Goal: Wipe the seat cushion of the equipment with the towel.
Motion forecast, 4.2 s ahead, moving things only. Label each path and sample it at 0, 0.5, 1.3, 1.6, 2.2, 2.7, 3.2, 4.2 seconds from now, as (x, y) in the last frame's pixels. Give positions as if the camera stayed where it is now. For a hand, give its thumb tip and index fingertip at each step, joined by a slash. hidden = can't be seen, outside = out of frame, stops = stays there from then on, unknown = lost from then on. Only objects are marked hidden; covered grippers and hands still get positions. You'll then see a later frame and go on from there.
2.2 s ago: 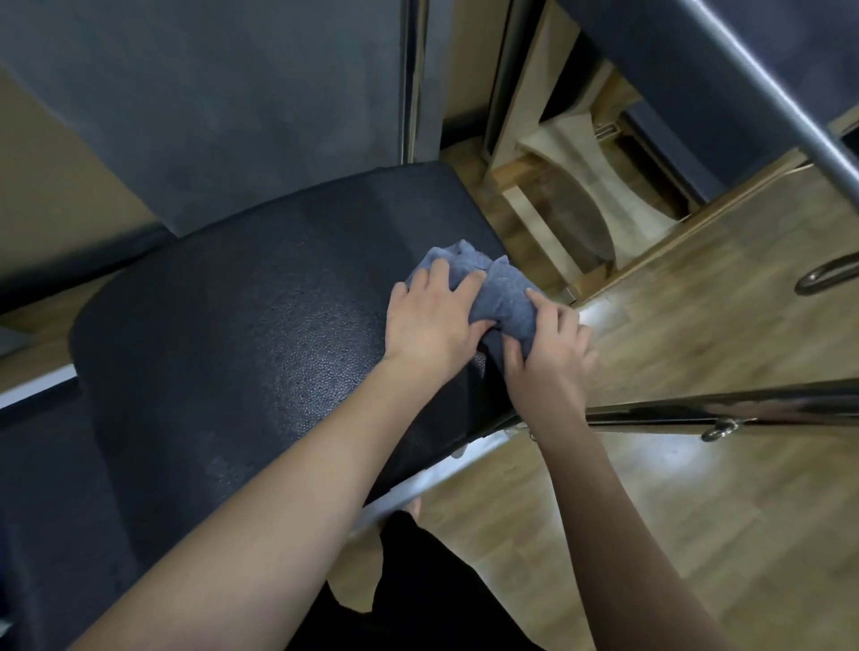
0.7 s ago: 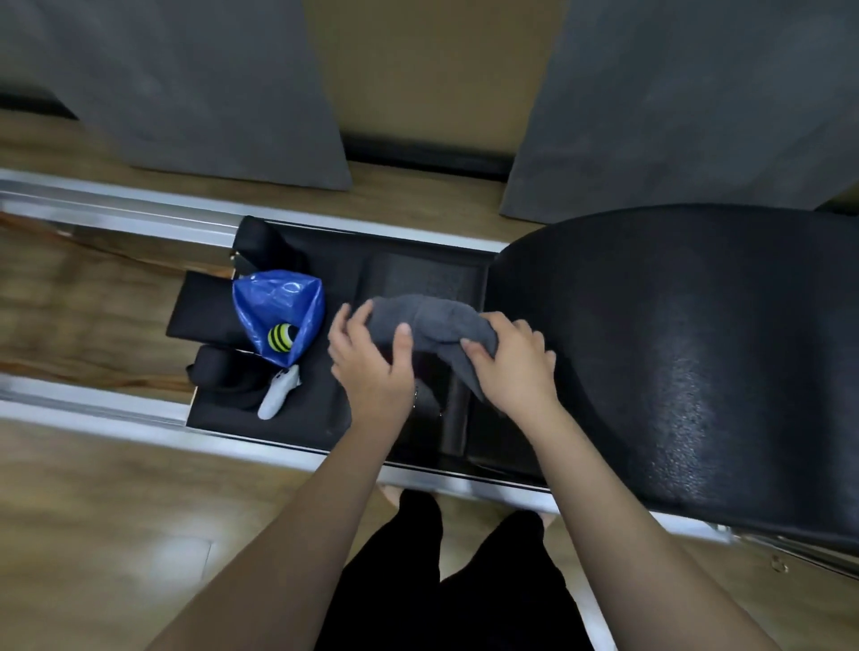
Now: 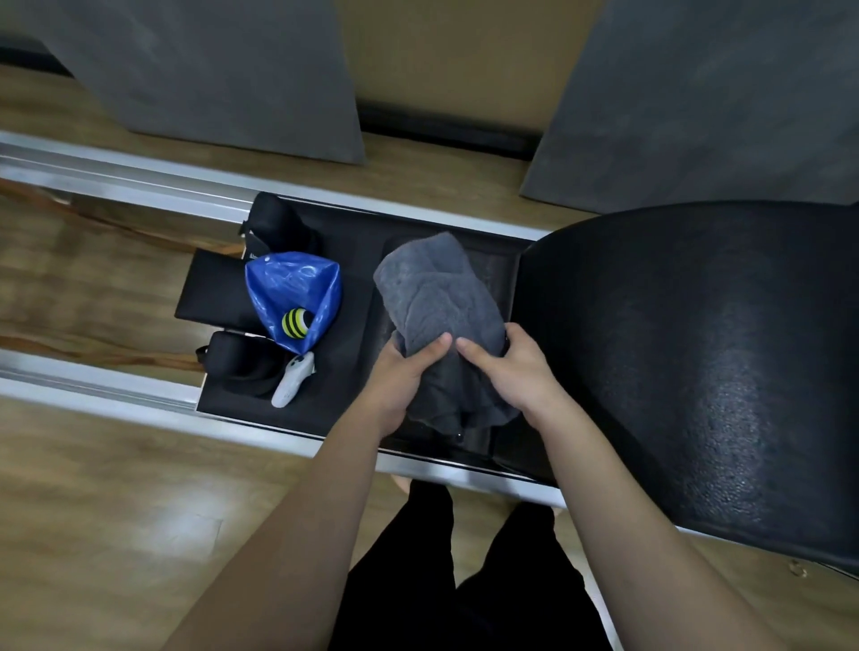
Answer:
gray-blue towel: (446, 329) (437, 327) (453, 278) (449, 314) (469, 275) (436, 398) (472, 274) (473, 320)
left hand: (450, 340)/(439, 324) (452, 332)/(458, 326) (374, 327)/(366, 310) stops
right hand: (459, 334)/(478, 329) (455, 321)/(464, 294) (423, 268)/(454, 239) (426, 332)/(443, 298) (449, 264)/(471, 245) (401, 427)/(421, 387) (455, 272)/(478, 252) (466, 329)/(481, 301)

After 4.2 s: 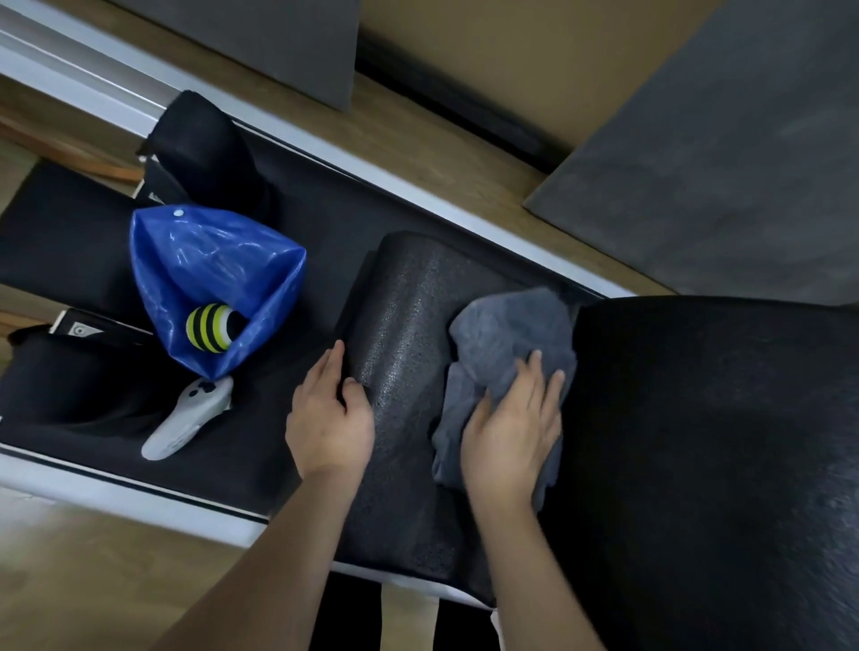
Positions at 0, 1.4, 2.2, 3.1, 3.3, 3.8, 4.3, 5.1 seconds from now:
gray-blue towel: (505, 389) (401, 301) (458, 306) (502, 312) (470, 372) (489, 399) (429, 510) (497, 392)
left hand: (344, 378)/(336, 337) (211, 358)/(306, 352) (332, 365)/(343, 354) (354, 380)/(339, 353) (350, 376)/(341, 355) (352, 378)/(340, 356) (343, 376)/(338, 359) (342, 373)/(341, 357)
right hand: (491, 399)/(521, 362) (365, 305)/(372, 269) (450, 303)/(475, 274) (497, 296)/(530, 270) (449, 387)/(474, 342) (475, 404)/(501, 367) (401, 551)/(413, 493) (494, 404)/(491, 352)

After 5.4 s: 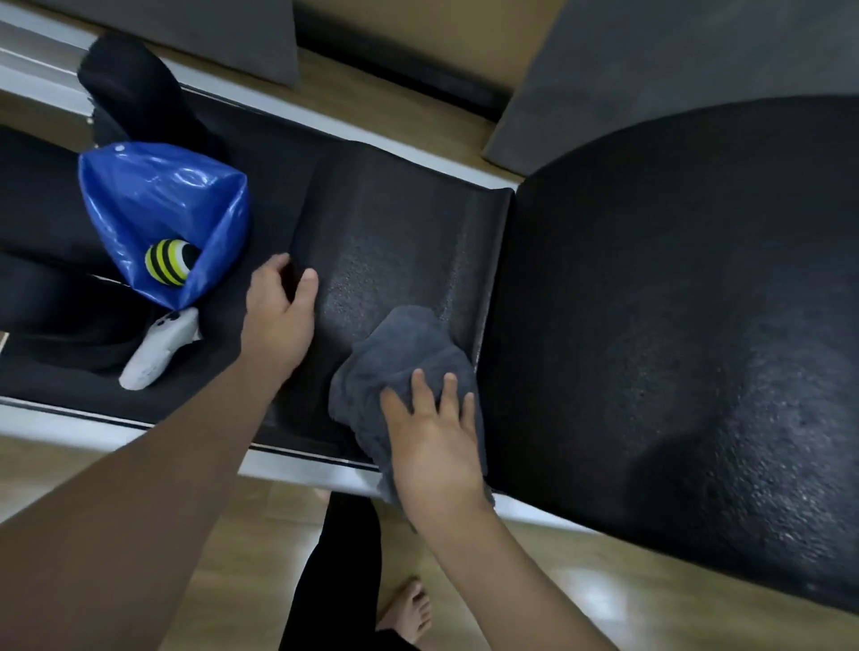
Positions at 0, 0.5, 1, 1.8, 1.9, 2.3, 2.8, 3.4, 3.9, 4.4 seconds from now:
gray-blue towel: (407, 396) (523, 475) (589, 490) (628, 471) (657, 440) (788, 165) outside outside outside outside
left hand: (311, 275)/(290, 260) (346, 396)/(346, 355) (456, 425)/(471, 407) (452, 326)/(468, 328) (490, 311)/(495, 309) (587, 295)/(567, 270) (659, 264)/(602, 240) (758, 303)/(746, 272) (718, 281)/(711, 262) outside/(809, 201)
right hand: (398, 452)/(390, 384) (508, 481)/(483, 425) (569, 574)/(558, 548) (605, 547)/(597, 548) (646, 500)/(616, 495) (763, 195)/(717, 157) outside outside outside outside

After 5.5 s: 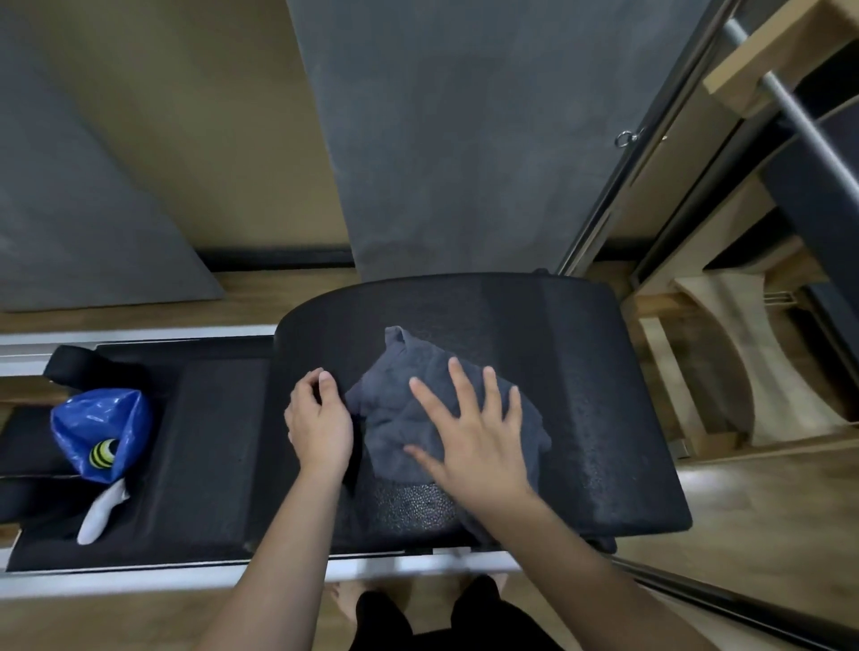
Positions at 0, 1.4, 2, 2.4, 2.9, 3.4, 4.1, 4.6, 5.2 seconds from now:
gray-blue towel: (443, 423) (567, 340) (630, 425) (573, 323) (541, 432) (489, 328) (488, 334) (372, 459) (340, 376)
left hand: (318, 375)/(322, 371) (340, 379)/(328, 374) (340, 380)/(328, 374) (343, 379)/(327, 374) (339, 380)/(326, 375) (338, 380)/(327, 375) (297, 380)/(315, 371) (225, 402)/(249, 390) (214, 457)/(236, 440)
right hand: (407, 448)/(420, 381) (545, 339)/(575, 302) (613, 425)/(657, 395) (550, 317)/(578, 286) (529, 479)/(557, 420) (449, 355)/(466, 306) (456, 354)/(484, 299) (355, 534)/(358, 469) (315, 403)/(322, 352)

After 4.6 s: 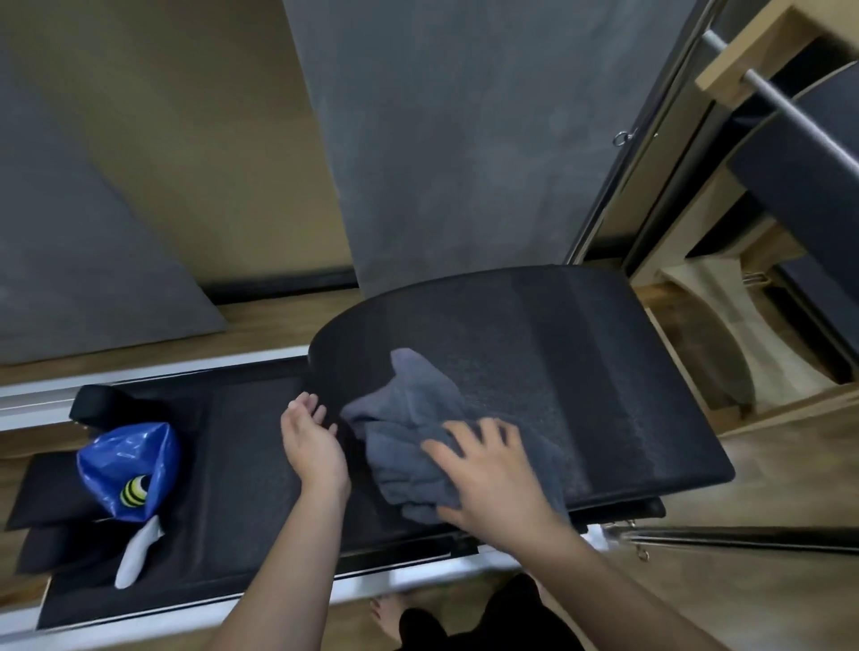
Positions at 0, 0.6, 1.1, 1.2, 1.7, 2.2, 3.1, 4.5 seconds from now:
gray-blue towel: (443, 443) (397, 372) (454, 445) (482, 391) (377, 346) (311, 408) (223, 495) (511, 397)
left hand: (292, 407)/(309, 395) (288, 461)/(302, 445) (255, 460)/(272, 445) (242, 462)/(262, 448) (233, 434)/(248, 422) (262, 423)/(277, 419) (187, 507)/(176, 508) (501, 433)/(493, 394)
right hand: (438, 514)/(432, 453) (377, 399)/(376, 352) (453, 483)/(445, 416) (478, 416)/(488, 365) (352, 370)/(370, 332) (285, 416)/(290, 401) (199, 520)/(206, 499) (501, 429)/(520, 389)

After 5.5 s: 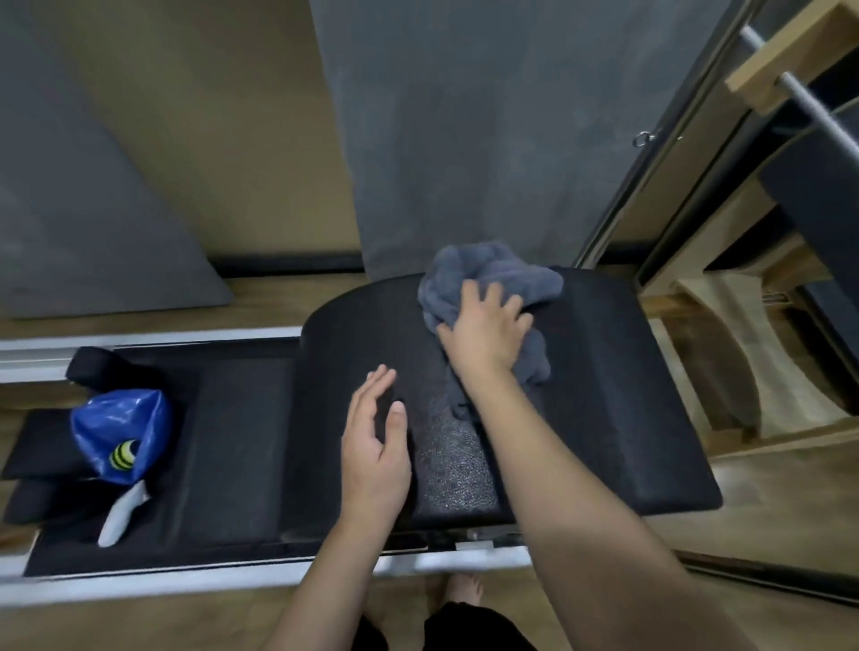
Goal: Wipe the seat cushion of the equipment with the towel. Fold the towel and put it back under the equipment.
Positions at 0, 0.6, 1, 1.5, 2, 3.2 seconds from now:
gray-blue towel: (489, 311) (274, 483) (287, 513) outside outside hidden
left hand: (395, 402)/(395, 372) (179, 484)/(175, 470) (285, 502)/(275, 459) outside/(354, 645) outside/(418, 650) (391, 591)/(404, 588)
right hand: (439, 326)/(467, 298) (241, 469)/(254, 429) (251, 468)/(288, 412) outside/(373, 633) outside/(438, 649) (413, 607)/(405, 607)

